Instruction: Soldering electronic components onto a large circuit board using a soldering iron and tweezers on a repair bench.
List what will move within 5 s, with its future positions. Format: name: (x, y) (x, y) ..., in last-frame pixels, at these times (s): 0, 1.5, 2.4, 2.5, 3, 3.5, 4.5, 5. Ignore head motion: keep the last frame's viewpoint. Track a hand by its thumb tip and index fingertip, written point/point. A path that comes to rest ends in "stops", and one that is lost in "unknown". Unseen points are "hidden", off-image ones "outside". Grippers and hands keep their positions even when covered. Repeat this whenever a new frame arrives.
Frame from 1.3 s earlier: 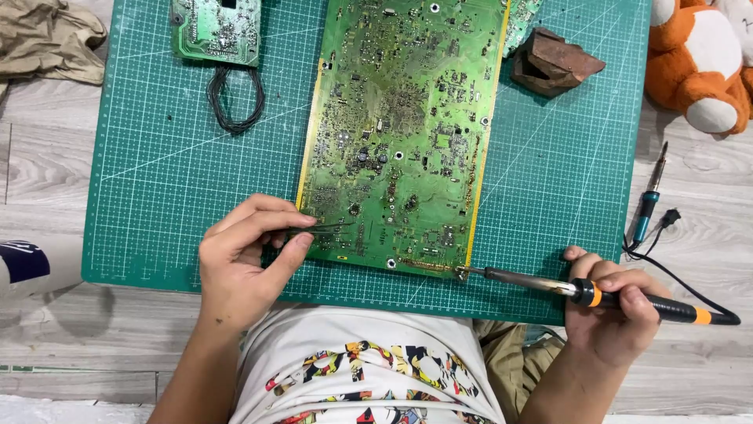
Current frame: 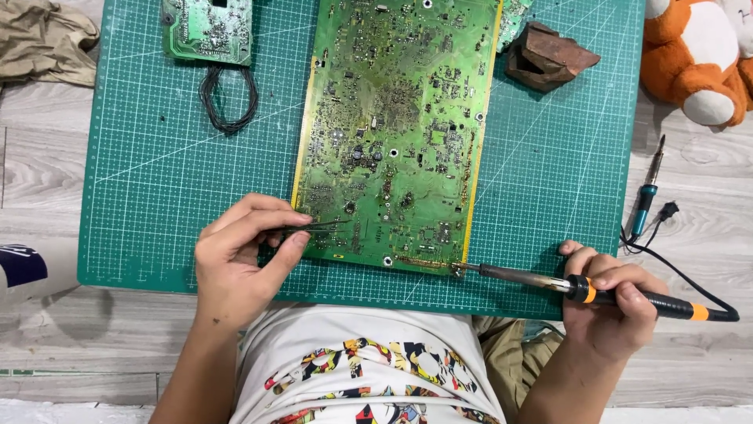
black and orange soldering iron: (584, 290) (594, 230) (568, 193) (568, 193) (563, 190) (563, 189) (551, 182) (577, 208)
right hand: (623, 291)/(597, 294) (640, 191)/(607, 219) (596, 137)/(574, 172) (596, 138)/(574, 170) (586, 135)/(568, 164) (585, 132)/(567, 164) (563, 126)/(547, 157) (614, 155)/(593, 194)

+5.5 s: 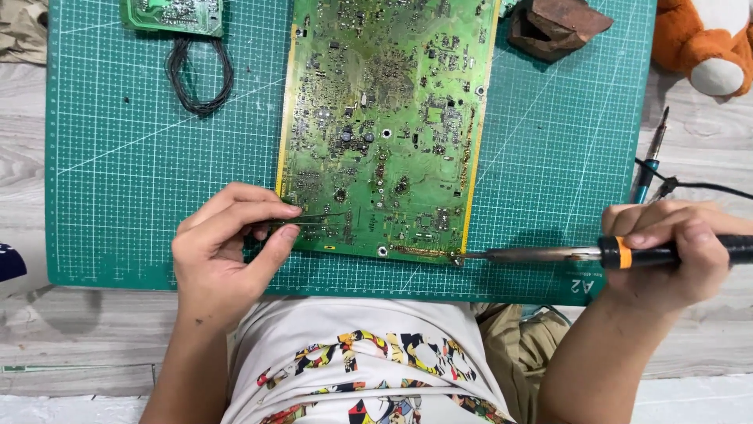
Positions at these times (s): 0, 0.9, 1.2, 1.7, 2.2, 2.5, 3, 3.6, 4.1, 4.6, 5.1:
metal tweezers: (301, 219) (303, 221) (339, 241) (417, 251) stops
left hand: (297, 224)/(296, 213) (297, 224)/(296, 213) (334, 248)/(334, 234) (407, 256)/(413, 249) (409, 257)/(411, 249) (409, 257)/(412, 250) (411, 253)/(410, 251) (408, 253)/(408, 252) (401, 253)/(400, 252) stops

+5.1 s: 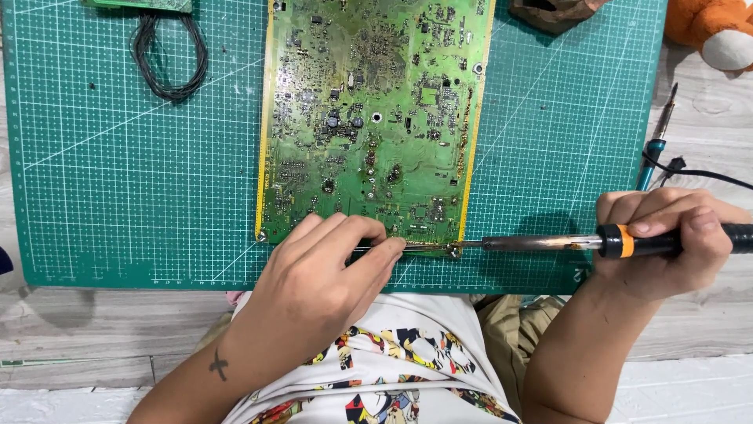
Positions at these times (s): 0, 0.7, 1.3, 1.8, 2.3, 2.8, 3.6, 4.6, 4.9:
black and orange soldering iron: (619, 240) (610, 210) (598, 194) (597, 192) (598, 194) (597, 213) (590, 252) (594, 257) (595, 256)
right hand: (690, 214)/(641, 240) (666, 170)/(631, 194) (643, 147)/(611, 179) (641, 147)/(613, 179) (640, 149)/(610, 180) (648, 181)/(613, 200) (639, 233)/(598, 237) (642, 237)/(606, 242) (645, 236)/(606, 241)

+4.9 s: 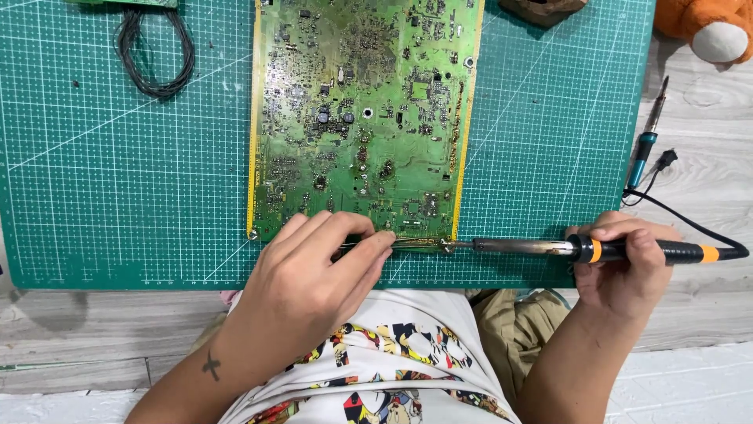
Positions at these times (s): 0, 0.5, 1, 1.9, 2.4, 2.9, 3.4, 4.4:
black and orange soldering iron: (588, 249) (591, 247) (591, 247) (592, 247) (593, 246) (599, 241) (600, 232) (592, 228)
right hand: (637, 228)/(599, 234) (641, 229)/(602, 233) (641, 228)/(603, 234) (644, 229)/(602, 233) (644, 226)/(601, 233) (650, 219)/(611, 227) (656, 201)/(613, 217) (644, 198)/(603, 211)

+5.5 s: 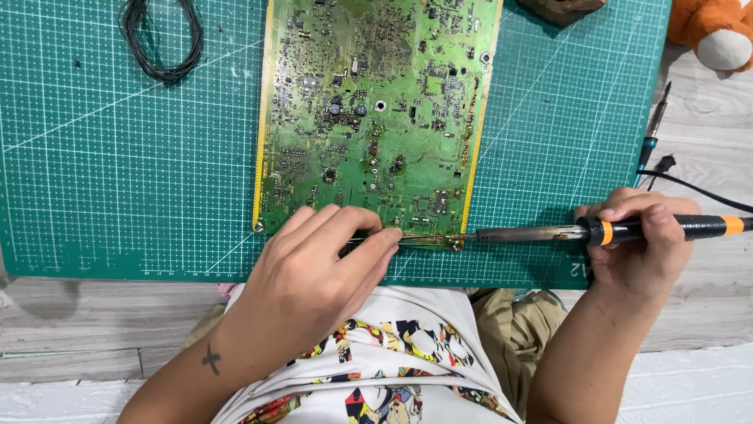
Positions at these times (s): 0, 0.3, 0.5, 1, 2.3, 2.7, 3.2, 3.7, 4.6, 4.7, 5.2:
black and orange soldering iron: (599, 231) (600, 237) (601, 236) (606, 236) (614, 233) (620, 236) (619, 237) (621, 236) (619, 235) (616, 236) (564, 239)
metal tweezers: (400, 238) (401, 237) (400, 237) (398, 238) (404, 238) (411, 238) (412, 240) (413, 241) (369, 230) (349, 226) (336, 232)
left hand: (392, 243)/(390, 235) (395, 243)/(390, 235) (394, 244)/(393, 232) (389, 243)/(388, 236) (398, 242)/(395, 237) (400, 240)/(402, 238) (401, 235)/(397, 242) (394, 234)/(400, 237) (365, 234)/(363, 226) (344, 231)/(342, 223) (332, 234)/(328, 232)
right hand: (652, 205)/(610, 217) (650, 218)/(612, 224) (648, 218)/(613, 224) (655, 214)/(618, 224) (668, 212)/(623, 221) (675, 215)/(630, 222) (673, 216)/(630, 226) (676, 218)/(633, 225) (678, 218)/(630, 224) (678, 218)/(630, 224) (625, 227)/(579, 228)

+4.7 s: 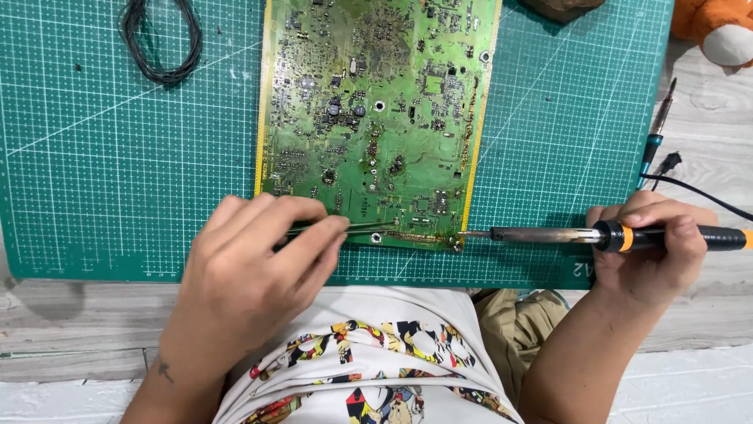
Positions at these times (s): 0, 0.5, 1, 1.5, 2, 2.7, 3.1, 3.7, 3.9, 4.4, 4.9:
black and orange soldering iron: (618, 237) (565, 240) (579, 236) (637, 173) (560, 168) (553, 167) stops
metal tweezers: (347, 228) (334, 235) (336, 236) (342, 236) (332, 191) (332, 180) (331, 181) (332, 181) (332, 180) (336, 183) (329, 183)
left hand: (343, 233)/(341, 225) (330, 237)/(327, 235) (332, 235)/(328, 236) (335, 236)/(332, 236) (328, 193)/(324, 186) (326, 181)/(323, 178) (328, 181)/(324, 174) (328, 179)/(325, 176) (327, 182)/(326, 176) (332, 184)/(328, 181) (325, 182)/(325, 176)
right hand: (681, 219)/(631, 225) (626, 228)/(580, 229) (642, 224)/(595, 225) (742, 142)/(659, 151) (623, 129)/(577, 150) (603, 128)/(575, 151) (603, 127)/(588, 149) stops

